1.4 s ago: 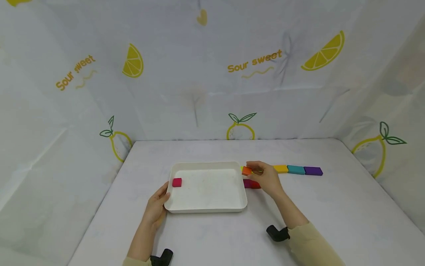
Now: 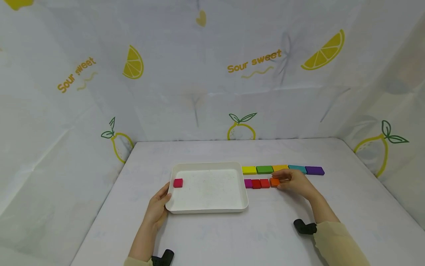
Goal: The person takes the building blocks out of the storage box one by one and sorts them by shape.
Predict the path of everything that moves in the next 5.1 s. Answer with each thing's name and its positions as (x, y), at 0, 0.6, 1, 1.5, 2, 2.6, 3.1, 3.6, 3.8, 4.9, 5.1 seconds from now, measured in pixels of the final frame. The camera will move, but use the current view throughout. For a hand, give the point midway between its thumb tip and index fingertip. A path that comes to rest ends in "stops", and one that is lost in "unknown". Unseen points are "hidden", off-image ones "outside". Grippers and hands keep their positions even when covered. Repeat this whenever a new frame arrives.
pink square block: (178, 183) (178, 183) (178, 183) (178, 183) (178, 183) (178, 183) (178, 183) (178, 183) (178, 182) (196, 171) (208, 168)
right hand: (280, 181) (279, 182) (278, 182) (269, 171) (237, 172) (197, 181) (184, 180) (183, 181) (184, 182) (202, 170) (215, 166)

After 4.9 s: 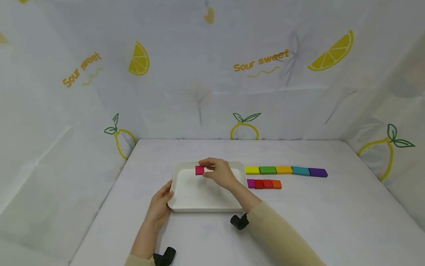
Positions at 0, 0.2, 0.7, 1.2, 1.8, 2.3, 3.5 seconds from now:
pink square block: (199, 170) (211, 167) (244, 167) (269, 174) (287, 181) (287, 185) (286, 184)
right hand: (205, 169) (218, 166) (251, 167) (277, 172) (295, 180) (294, 183) (293, 183)

